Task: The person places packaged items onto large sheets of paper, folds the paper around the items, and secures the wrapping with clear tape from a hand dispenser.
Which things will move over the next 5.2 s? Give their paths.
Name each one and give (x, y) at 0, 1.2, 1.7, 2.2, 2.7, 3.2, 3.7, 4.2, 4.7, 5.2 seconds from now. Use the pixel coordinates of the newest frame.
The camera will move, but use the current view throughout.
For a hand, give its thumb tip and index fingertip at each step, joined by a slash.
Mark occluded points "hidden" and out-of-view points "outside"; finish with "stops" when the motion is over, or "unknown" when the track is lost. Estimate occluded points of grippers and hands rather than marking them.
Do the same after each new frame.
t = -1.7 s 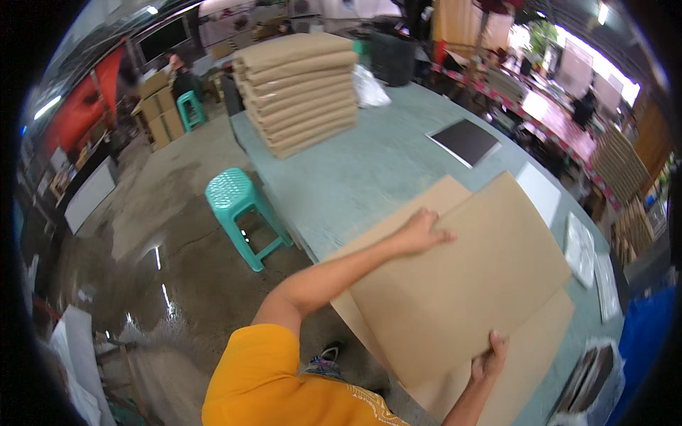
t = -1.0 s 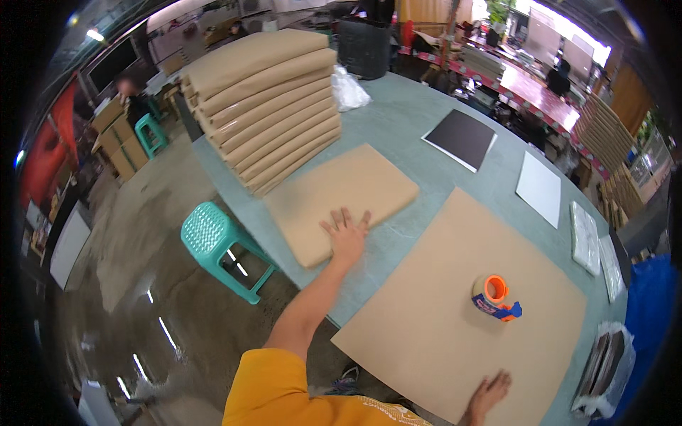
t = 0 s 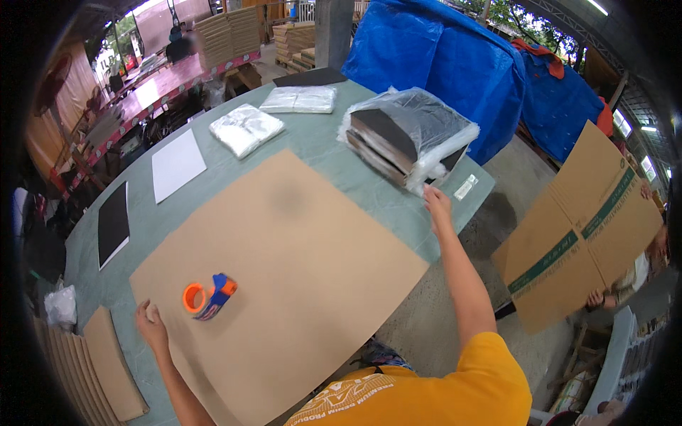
orange and blue tape dispenser: (209, 297) (209, 297) (217, 286) (148, 353) (142, 375) stops
plastic-wrapped bundle of black sheets: (411, 130) (368, 166) (307, 217) (327, 191) (263, 211) (242, 245) (249, 290) (244, 292) (230, 303) (230, 303)
brown wrapping paper sheet: (272, 288) (272, 288) (272, 288) (272, 288) (272, 288) (272, 288) (272, 288) (310, 354) (312, 275) (292, 266)
left hand: (154, 310)/(147, 303) (329, 166)/(302, 174) (235, 281)/(204, 267) (161, 355)/(153, 359) (186, 273)/(196, 274) (207, 322)/(211, 319) (205, 316)/(217, 333) (199, 315)/(209, 333) (290, 261)/(282, 264) (358, 226)/(349, 248)
right hand: (424, 188)/(427, 188) (434, 198)/(423, 191) (359, 154)/(365, 139) (376, 140)/(377, 133) (361, 196)/(353, 167) (291, 284)/(295, 248) (272, 278)/(300, 270) (421, 286)/(409, 280) (395, 224)/(374, 231) (358, 237)/(351, 237)

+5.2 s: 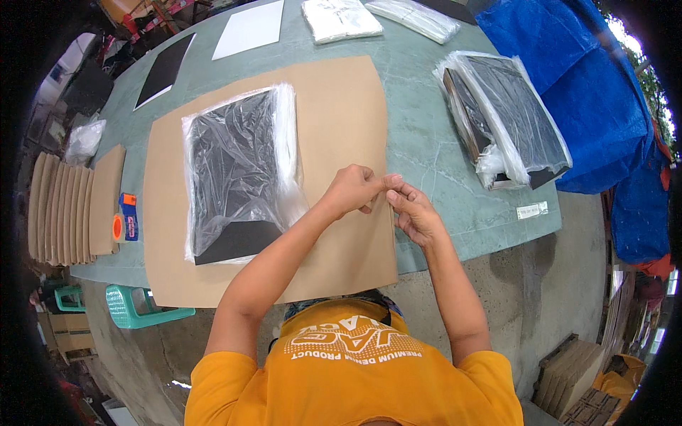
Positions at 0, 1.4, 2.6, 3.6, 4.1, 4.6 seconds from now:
orange and blue tape dispenser: (126, 219) (126, 219) (126, 219) (127, 217) (214, 99) (245, 91)
brown wrapping paper sheet: (314, 176) (200, 184) (198, 187) (231, 175) (228, 169) (232, 147)
left hand: (397, 178)/(374, 195) (226, 167)/(205, 157) (161, 192)/(162, 194) (141, 202)/(127, 200) (224, 103)/(216, 90) (258, 109)/(249, 93)
right hand: (388, 191)/(384, 184) (223, 197)/(233, 196) (248, 174)/(241, 157) (280, 150)/(300, 126) (277, 151)/(298, 127) (250, 69)/(253, 76)

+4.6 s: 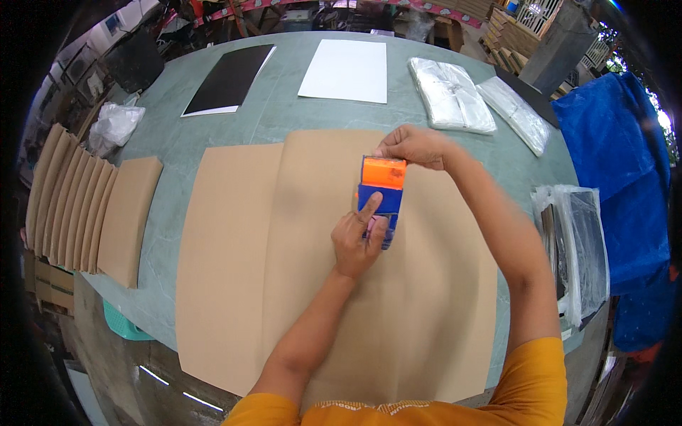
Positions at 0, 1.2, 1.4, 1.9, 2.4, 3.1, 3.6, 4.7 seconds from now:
orange and blue tape dispenser: (380, 198) (397, 244) (384, 333) outside (205, 328) (203, 318) stops
brown wrapping paper sheet: (341, 261) (336, 284) (338, 303) (338, 322) (337, 347) (335, 323) (327, 311) (318, 317)
left hand: (384, 220)/(378, 195) (412, 233)/(393, 222) (399, 336)/(377, 312) outside (229, 365)/(213, 354) (338, 379)/(338, 365) (305, 412)/(312, 400) (290, 400)/(293, 391)
right hand: (376, 152)/(376, 161) (352, 188)/(351, 174) (338, 209)/(347, 169) (334, 209)/(344, 167) (343, 333)/(341, 287) (371, 338)/(374, 316) (285, 408)/(289, 389) (387, 408)/(377, 405)

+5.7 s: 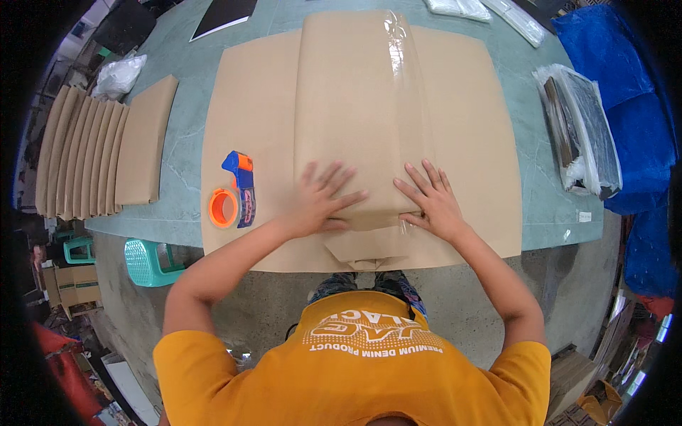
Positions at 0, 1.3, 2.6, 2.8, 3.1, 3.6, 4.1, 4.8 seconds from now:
orange and blue tape dispenser: (232, 193) (232, 193) (342, 157) (382, 185) (316, 179) (310, 179) (255, 182) (211, 154)
brown wrapping paper sheet: (364, 136) (359, 138) (374, 112) (365, 112) (366, 117) (364, 116) (350, 112) (375, 122)
left hand: (346, 224)/(364, 192) (351, 233)/(353, 228) (328, 167)/(336, 140) (374, 194)/(389, 172) (316, 187)/(323, 162) (310, 187)/(320, 164) (265, 191)/(263, 183) (214, 169)/(201, 150)
right hand: (404, 218)/(397, 180) (381, 212)/(360, 185) (399, 150)/(369, 151) (422, 156)/(400, 152) (411, 149)/(401, 146) (360, 153)/(381, 129) (388, 143)/(417, 125) (423, 222)/(436, 180)

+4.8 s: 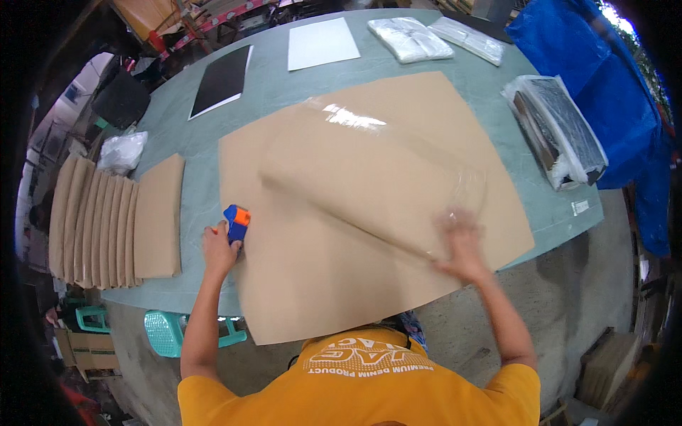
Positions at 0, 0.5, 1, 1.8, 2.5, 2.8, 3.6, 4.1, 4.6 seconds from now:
brown wrapping paper sheet: (378, 181) (425, 190) (428, 181) (441, 181) (440, 180) (438, 182) (450, 202) (442, 194) (450, 193)
left hand: (238, 240)/(223, 222) (313, 255)/(301, 240) (424, 242)/(420, 225) (419, 198)/(414, 188) (397, 251)/(397, 229) (382, 284)/(389, 275) (388, 261)/(387, 259) (393, 260)/(420, 241) (372, 276)/(392, 266)
right hand: (436, 261)/(440, 221) (473, 178)/(489, 165) (443, 177)/(452, 156) (337, 282)/(352, 254) (401, 233)/(413, 218) (450, 280)/(446, 278) (484, 269)/(470, 282) (460, 270)/(461, 235) (413, 266)/(406, 228)

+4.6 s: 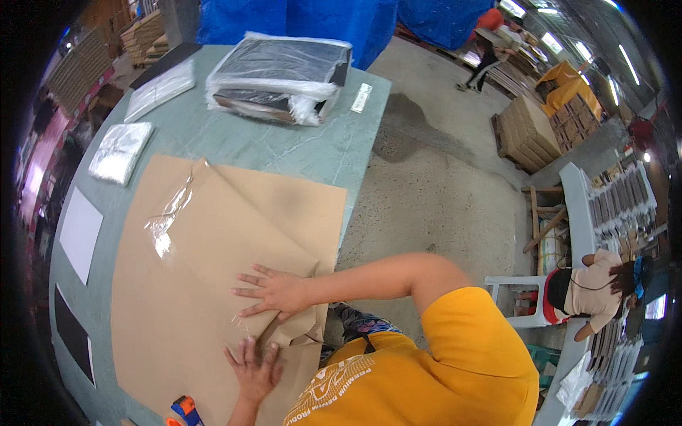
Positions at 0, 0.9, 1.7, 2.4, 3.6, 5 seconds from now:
orange and blue tape dispenser: (184, 413) (184, 413) (184, 413) (164, 391) (235, 308) (155, 357)
brown wrapping paper sheet: (234, 256) (235, 247) (223, 249) (220, 261) (219, 255) (218, 254)
left hand: (273, 359)/(271, 342) (270, 333)/(267, 330) (256, 286)/(239, 303) (174, 397)/(151, 392) (245, 312)/(233, 291) (203, 313)/(180, 307)
right hand: (283, 323)/(242, 316) (313, 278)/(278, 270) (268, 298)/(268, 286) (245, 275)/(237, 276) (284, 270)/(294, 218) (274, 230)/(269, 206)

